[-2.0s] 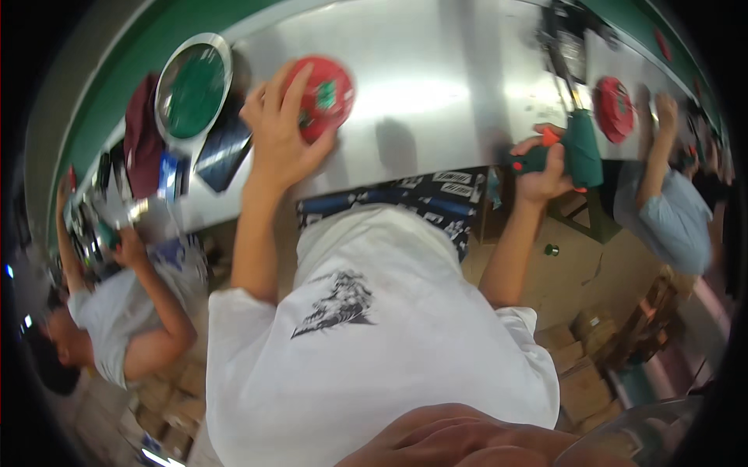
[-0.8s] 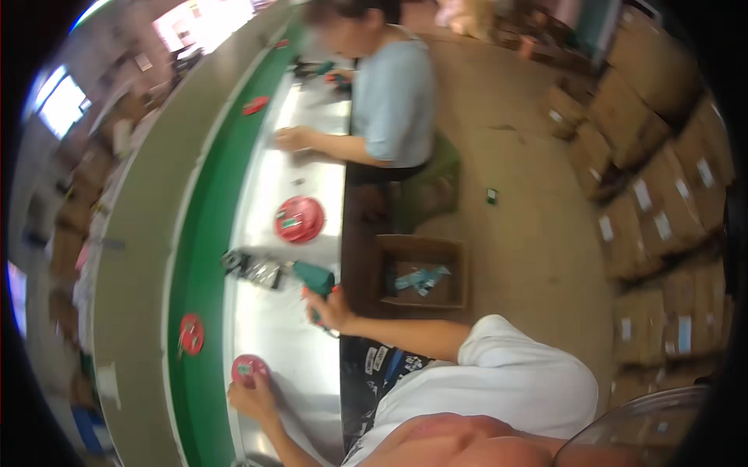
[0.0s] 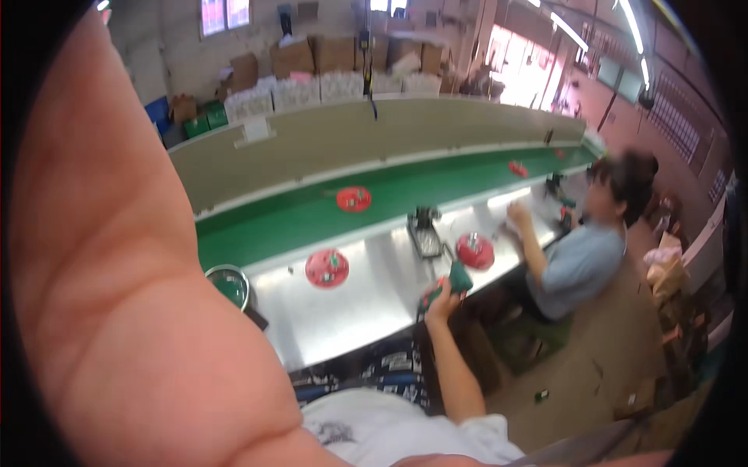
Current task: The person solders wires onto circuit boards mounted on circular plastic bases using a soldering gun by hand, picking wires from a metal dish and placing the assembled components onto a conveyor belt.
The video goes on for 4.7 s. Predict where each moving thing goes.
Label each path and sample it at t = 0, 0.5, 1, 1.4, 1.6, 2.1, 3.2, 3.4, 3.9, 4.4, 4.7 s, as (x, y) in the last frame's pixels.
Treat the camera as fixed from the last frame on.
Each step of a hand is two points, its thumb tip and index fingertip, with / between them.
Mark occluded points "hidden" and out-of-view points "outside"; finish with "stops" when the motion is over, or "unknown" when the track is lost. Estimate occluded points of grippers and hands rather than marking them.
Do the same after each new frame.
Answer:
green soldering gun: (457, 280) (464, 276) (465, 282) (454, 282) (466, 284) (458, 285) (457, 290) (460, 283) (442, 271) (438, 263) (436, 259)
left hand: (410, 173)/(294, 42) (463, 180)/(397, 22) unknown
right hand: (448, 276)/(442, 282) (455, 291)/(448, 301) (453, 280)/(449, 283) (448, 280)/(446, 281) (454, 284)/(449, 289) (448, 286)/(449, 285) (446, 291)/(441, 294) (444, 283)/(440, 288) (431, 269)/(425, 275) (425, 263)/(423, 268) (428, 259)/(423, 267)

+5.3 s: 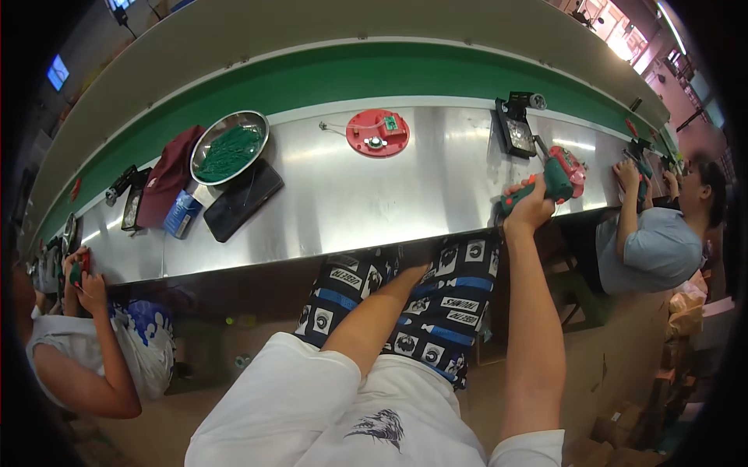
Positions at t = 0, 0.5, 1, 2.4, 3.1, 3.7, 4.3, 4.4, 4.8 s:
green soldering gun: (555, 180) (568, 185) (566, 187) (574, 199) (497, 173) (507, 158) (507, 158) (505, 160) (502, 165)
left hand: (435, 220)/(440, 228) (424, 238)/(433, 248) (426, 263)/(434, 277) (260, 123)/(260, 119) (392, 146)/(392, 139) (393, 147)/(393, 138) (392, 146)/(392, 141) (390, 140)/(389, 131) (391, 128)/(393, 109)
right hand: (539, 173)/(532, 178) (554, 179)/(542, 188) (555, 178)/(539, 188) (559, 199)/(549, 192) (484, 193)/(475, 179) (494, 172)/(481, 168) (496, 172)/(484, 166) (495, 173)/(484, 166) (490, 182)/(480, 166)

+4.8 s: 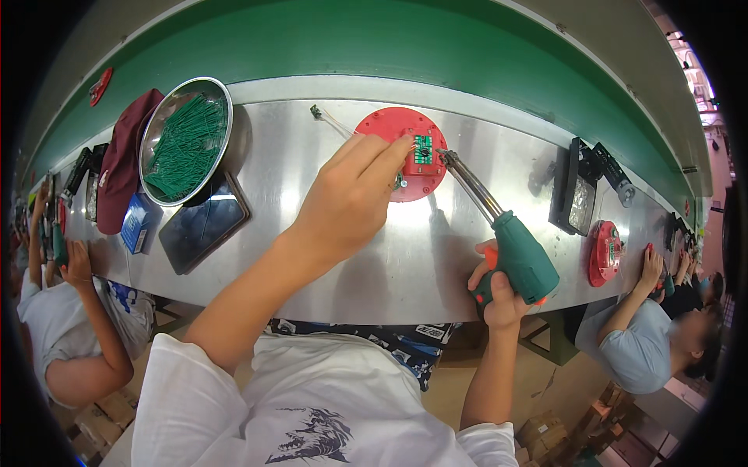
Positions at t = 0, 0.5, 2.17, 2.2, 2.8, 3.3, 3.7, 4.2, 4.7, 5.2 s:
green soldering gun: (522, 256) (516, 257) (577, 247) (577, 247) (571, 236) (566, 227) (565, 236) (575, 225) (572, 225) (566, 225)
red round base with circuit board: (101, 85) (101, 85) (101, 85) (101, 85) (101, 85) (101, 85) (171, 46) (286, 44) (344, 216) (344, 216)
left hand: (396, 165)/(407, 136) (399, 170)/(402, 164) (404, 84)/(409, 44) (413, 77)/(413, 25) unknown
right hand: (496, 273)/(498, 237) (486, 272)/(487, 245) (569, 251)/(547, 229) (570, 251)/(549, 229) (565, 227)/(544, 214) (557, 232)/(537, 217) (558, 241)/(537, 228) (570, 225)/(545, 213) (566, 226)/(539, 213) (559, 229)/(538, 217)

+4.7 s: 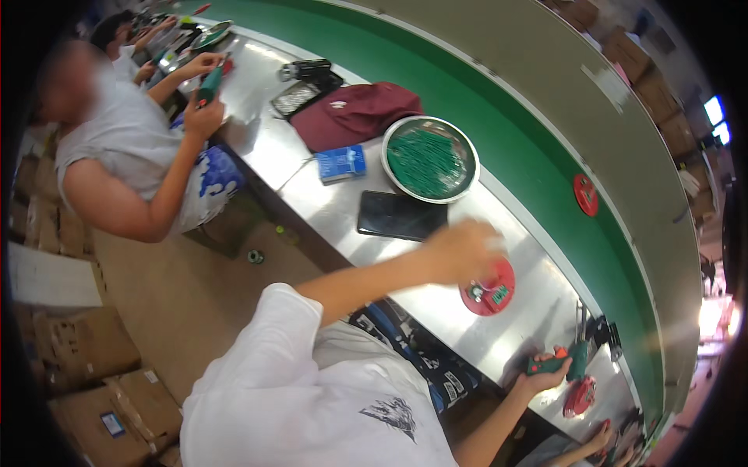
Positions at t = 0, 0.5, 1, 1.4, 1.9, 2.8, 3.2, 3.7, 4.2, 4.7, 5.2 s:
green soldering gun: (576, 360) (575, 357) (565, 362) (518, 369) (516, 365) (522, 375) (520, 373) (519, 371) (516, 370) (521, 366) (535, 379)
left hand: (486, 263)/(490, 251) (439, 153)/(440, 152) (464, 184)/(470, 186) (479, 293)/(484, 291) (479, 292)/(478, 291) (477, 274)/(492, 267) (492, 287)/(501, 282) (485, 288)/(494, 286) stops
right hand: (573, 358)/(561, 345) (568, 359)/(560, 347) (549, 365)/(547, 351) (487, 378)/(500, 362) (487, 379)/(493, 365) (499, 385)/(506, 366) (497, 385)/(501, 365) (493, 384)/(499, 364) (490, 384)/(500, 362) (499, 381)/(501, 364) (516, 388)/(521, 370)

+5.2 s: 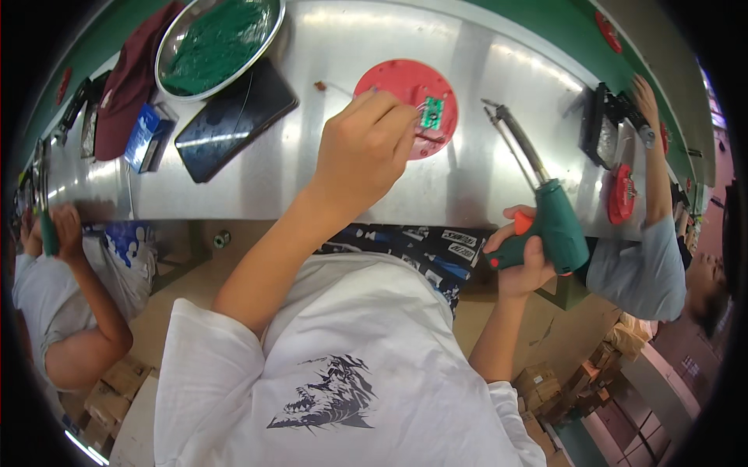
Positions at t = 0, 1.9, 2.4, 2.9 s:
green soldering gun: (557, 225) (593, 221) stops
thin green wire: hidden (300, 103) (267, 135) (267, 135)
left hand: (408, 123)/(413, 115) (273, 127)/(274, 119) (267, 239)/(246, 182) outside

